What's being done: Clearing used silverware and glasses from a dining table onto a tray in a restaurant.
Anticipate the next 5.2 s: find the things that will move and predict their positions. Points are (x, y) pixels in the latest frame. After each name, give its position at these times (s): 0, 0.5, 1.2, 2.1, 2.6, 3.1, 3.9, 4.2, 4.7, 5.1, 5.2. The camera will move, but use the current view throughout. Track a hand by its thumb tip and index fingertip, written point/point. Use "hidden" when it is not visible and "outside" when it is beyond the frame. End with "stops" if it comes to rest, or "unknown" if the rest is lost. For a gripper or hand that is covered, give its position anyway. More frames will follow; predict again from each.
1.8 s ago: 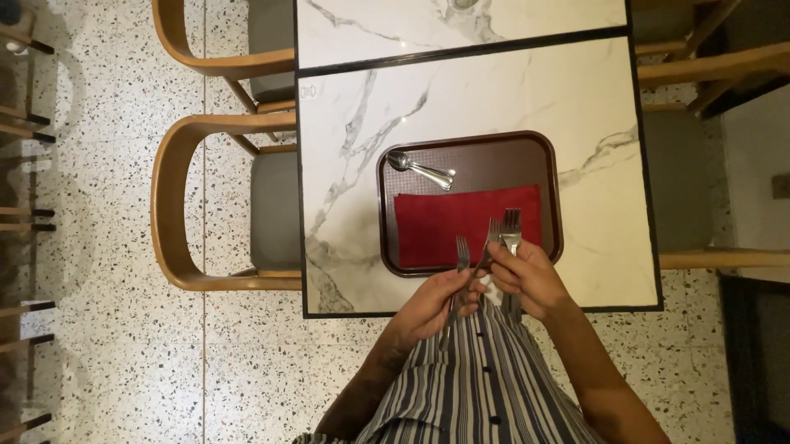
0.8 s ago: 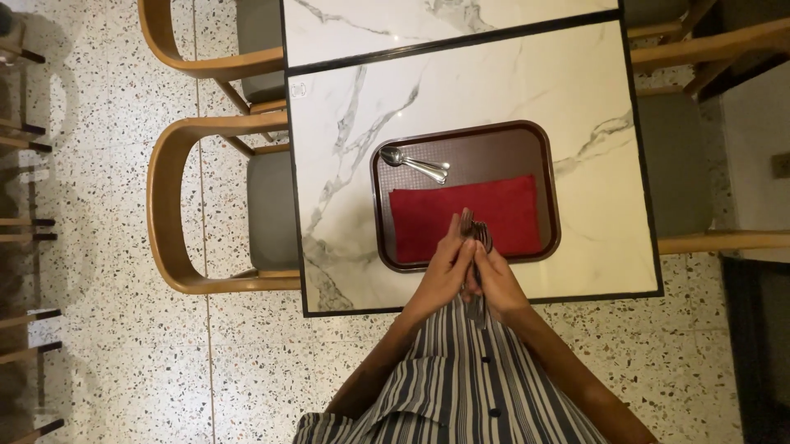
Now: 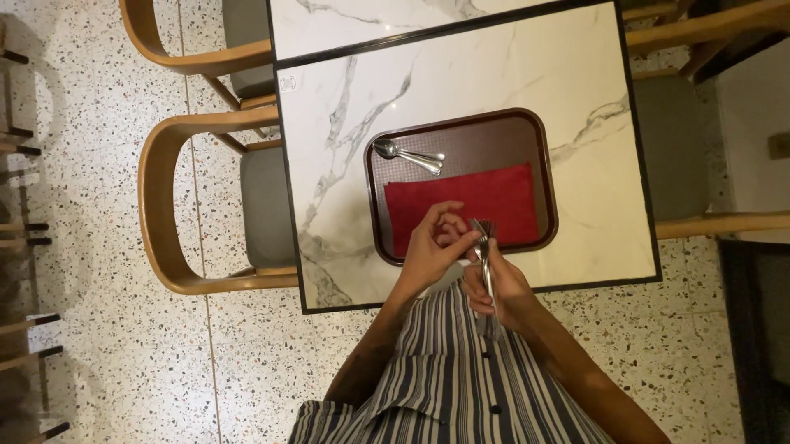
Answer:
bunch of silver forks: (486, 269) (483, 287) (468, 275) (453, 268) (454, 268) (459, 270) (469, 281) (468, 241) (455, 141) (437, 140) (437, 137)
left hand: (480, 237)/(462, 205) (486, 234)/(495, 240) (458, 214)/(471, 234) (470, 228)/(481, 227) (462, 220)/(478, 218) (476, 230)/(489, 228) (473, 228)/(474, 255) (457, 215)/(466, 206) (441, 235)/(440, 211) stops
right hand: (495, 237)/(467, 263) (485, 244)/(458, 268) (460, 287)/(463, 309) (453, 315)/(457, 299) (469, 284)/(471, 292) (456, 295)/(464, 292) (472, 263)/(455, 292) (469, 235)/(462, 258) (453, 150)/(461, 151) (436, 149)/(449, 145) (439, 146)/(451, 142)

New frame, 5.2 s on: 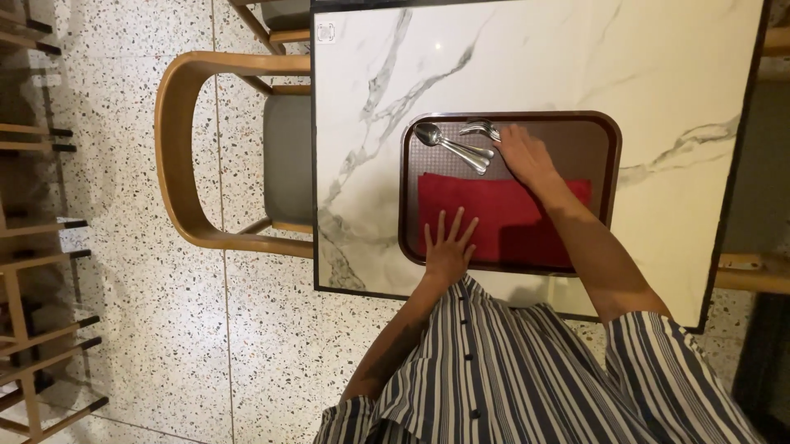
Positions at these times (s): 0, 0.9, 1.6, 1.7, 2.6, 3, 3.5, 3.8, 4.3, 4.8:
bunch of silver forks: (492, 133) (510, 140) stops
clear drinking glass: hidden hidden outside outside outside outside (504, 200) (487, 233) (480, 232) (480, 232)
clear drinking glass: hidden hidden outside outside outside outside (510, 206) (487, 239) stops
left hand: (473, 244)/(477, 219) (461, 246)/(461, 217) (420, 199)/(405, 178) (423, 198)/(405, 176) (417, 197)/(404, 179) (415, 179)/(378, 164) (530, 213)/(521, 182) (509, 241)/(493, 205) (412, 204)/(392, 194) (408, 203)/(402, 192)
right hand: (492, 144)/(507, 140) (543, 246)/(547, 223) (579, 34)/(596, 1) outside outside outside (518, 215)/(496, 197) (484, 247)/(478, 212) (611, 196)/(636, 184) (607, 197)/(619, 182)

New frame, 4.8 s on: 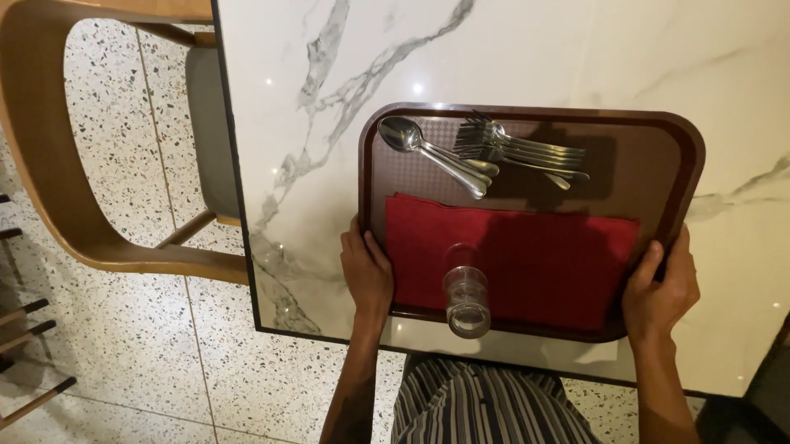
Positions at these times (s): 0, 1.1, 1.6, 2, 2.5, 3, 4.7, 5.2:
clear drinking glass: (465, 284) (465, 284) (465, 284) (465, 284) (450, 272) (418, 274) hidden hidden
clear drinking glass: (468, 310) (468, 310) (468, 310) (468, 310) (489, 310) (485, 278) hidden hidden
left hand: (366, 234)/(358, 215) (366, 235)/(357, 216) (368, 234)/(359, 215) (463, 292)/(456, 238) (463, 287)/(469, 242) (430, 281)/(424, 242) (327, 59)/(282, 15) (325, 56)/(280, 25)
right hand: (660, 246)/(681, 224) (664, 239)/(690, 221) (658, 234)/(680, 220) (477, 331)/(505, 271) (456, 328)/(487, 269) (465, 284)/(484, 245) unknown

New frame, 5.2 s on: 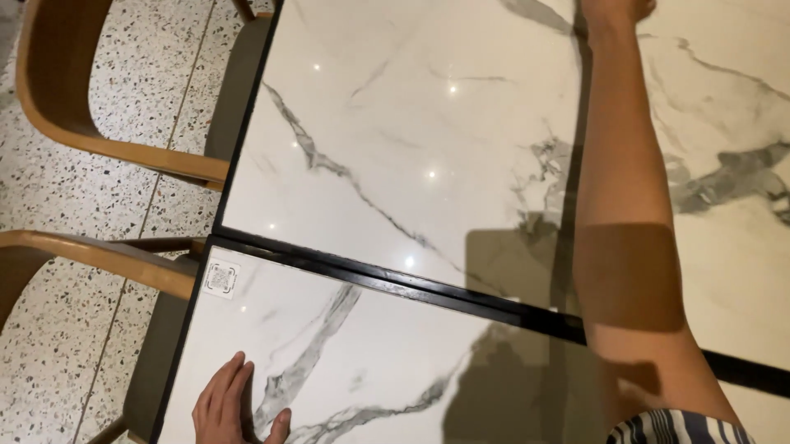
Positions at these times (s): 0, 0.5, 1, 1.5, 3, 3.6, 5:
stack of clear glasses: hidden hidden (632, 121) outside outside outside outside
left hand: (285, 408)/(248, 364) (288, 415)/(254, 365) (293, 424)/(262, 372) (302, 432)/(264, 384) outside outside outside

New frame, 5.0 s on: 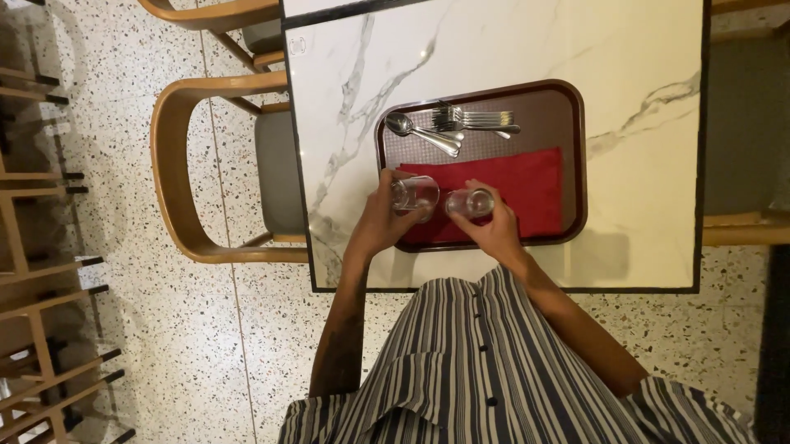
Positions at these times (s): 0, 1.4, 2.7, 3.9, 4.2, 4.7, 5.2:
clear drinking glass: (419, 207) (419, 207) (419, 207) (416, 208) (419, 206) (436, 200) (433, 203)
stack of clear glasses: (470, 203) (513, 198) (504, 195) stops
left hand: (434, 216)/(412, 182) (455, 224)/(470, 176) (456, 206)/(472, 188) (418, 234)/(415, 185) (421, 224)/(422, 197) (436, 218)/(438, 190) (436, 220)/(431, 185)
right hand: (451, 217)/(470, 186) (507, 222)/(516, 177) (517, 206)/(490, 185) (500, 214)/(498, 185) (497, 215)/(495, 188) (490, 221)/(498, 171) (493, 215)/(499, 182)

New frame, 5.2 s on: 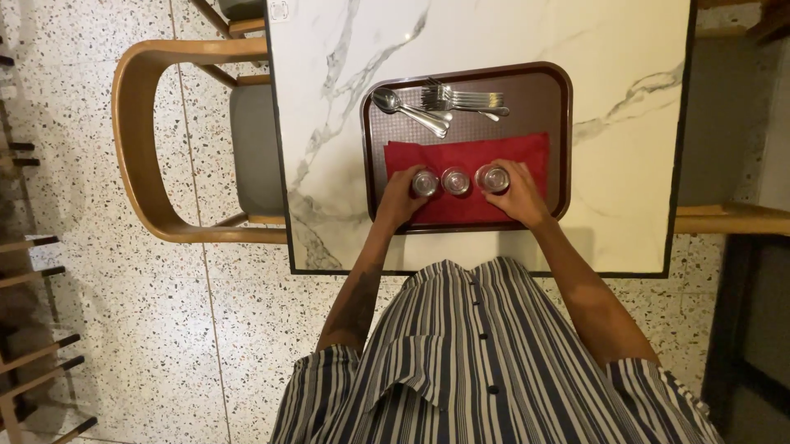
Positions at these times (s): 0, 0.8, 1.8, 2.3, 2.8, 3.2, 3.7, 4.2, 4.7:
left hand: (426, 201)/(422, 165) (426, 201)/(427, 165) (439, 203)/(430, 161) (460, 213)/(452, 150) (443, 156)/(442, 136) (412, 121)/(416, 104) (416, 118)/(421, 118) stops
right hand: (484, 197)/(492, 165) (490, 197)/(494, 164) (486, 200)/(495, 159) (490, 214)/(498, 151) (490, 173)/(495, 133) (478, 115)/(480, 85) (484, 115)/(486, 107) (490, 114)/(489, 104) (494, 112)/(499, 113)

